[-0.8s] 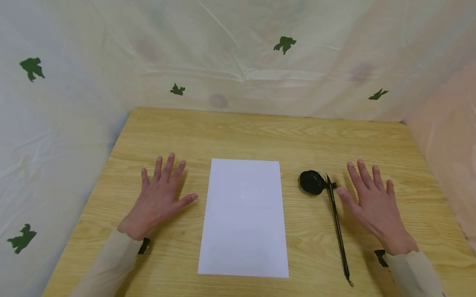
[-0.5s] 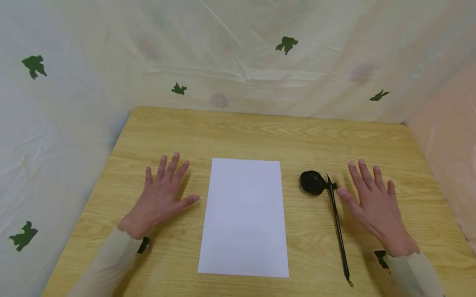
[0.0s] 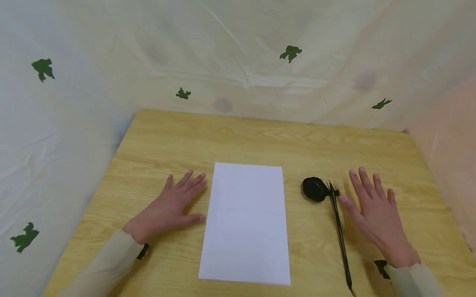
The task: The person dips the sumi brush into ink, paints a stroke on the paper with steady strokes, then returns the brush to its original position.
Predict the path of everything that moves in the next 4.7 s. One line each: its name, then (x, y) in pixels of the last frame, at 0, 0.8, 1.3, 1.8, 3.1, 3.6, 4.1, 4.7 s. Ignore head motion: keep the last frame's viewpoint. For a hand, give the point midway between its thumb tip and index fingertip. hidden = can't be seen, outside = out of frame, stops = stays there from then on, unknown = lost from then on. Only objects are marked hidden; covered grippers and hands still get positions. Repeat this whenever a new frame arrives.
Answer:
dark sumi calligraphy brush: (340, 234) (340, 234) (340, 234) (340, 234) (339, 232) (338, 233) (343, 229) (360, 222)
left hand: (207, 199) (213, 212) unknown
right hand: (348, 184) (352, 184) (363, 192) (354, 207) (337, 224) (336, 225) (344, 223) (358, 208)

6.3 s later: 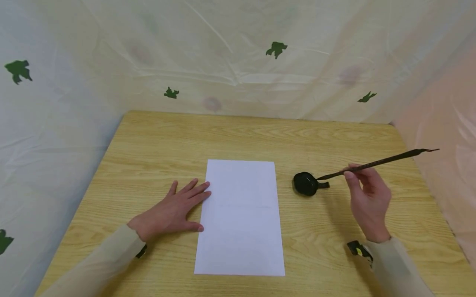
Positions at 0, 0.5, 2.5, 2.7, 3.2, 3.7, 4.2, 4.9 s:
dark sumi calligraphy brush: (365, 167) (357, 165) (343, 166) (345, 166) (344, 165) (349, 166) (350, 162) (355, 163)
right hand: (349, 170) (343, 171) (334, 172) (336, 172) (336, 172) (340, 172) (339, 168) (344, 168)

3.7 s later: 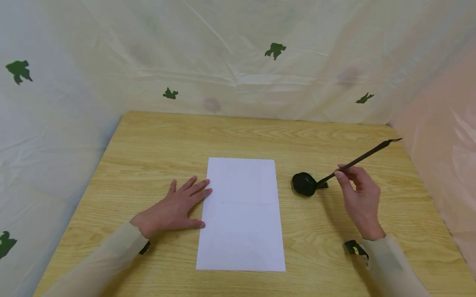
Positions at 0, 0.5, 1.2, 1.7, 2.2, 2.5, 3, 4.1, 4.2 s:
dark sumi calligraphy brush: (348, 166) (348, 162) (354, 163) (354, 163) (355, 165) (355, 165) (353, 166) (358, 165) (352, 166)
right hand: (339, 172) (338, 168) (342, 168) (341, 169) (342, 171) (343, 171) (340, 172) (332, 171) (329, 171)

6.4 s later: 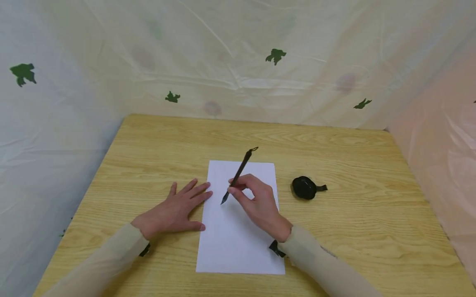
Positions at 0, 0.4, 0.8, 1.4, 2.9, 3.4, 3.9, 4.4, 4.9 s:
dark sumi calligraphy brush: (237, 177) (232, 178) (229, 179) (228, 181) (246, 182) (250, 183) (256, 183) (261, 183) (265, 183)
right hand: (230, 187) (227, 189) (225, 191) (226, 192) (242, 191) (246, 193) (251, 193) (256, 192) (260, 192)

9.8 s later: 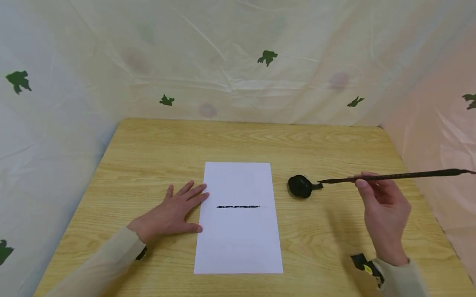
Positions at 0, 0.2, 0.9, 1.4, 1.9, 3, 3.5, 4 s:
dark sumi calligraphy brush: (387, 177) (384, 183) (369, 194) (361, 201) (355, 206) (330, 226) (325, 223) (324, 223)
right hand: (361, 179) (360, 181) (351, 189) (345, 193) (341, 199) (328, 217) (329, 216) unknown

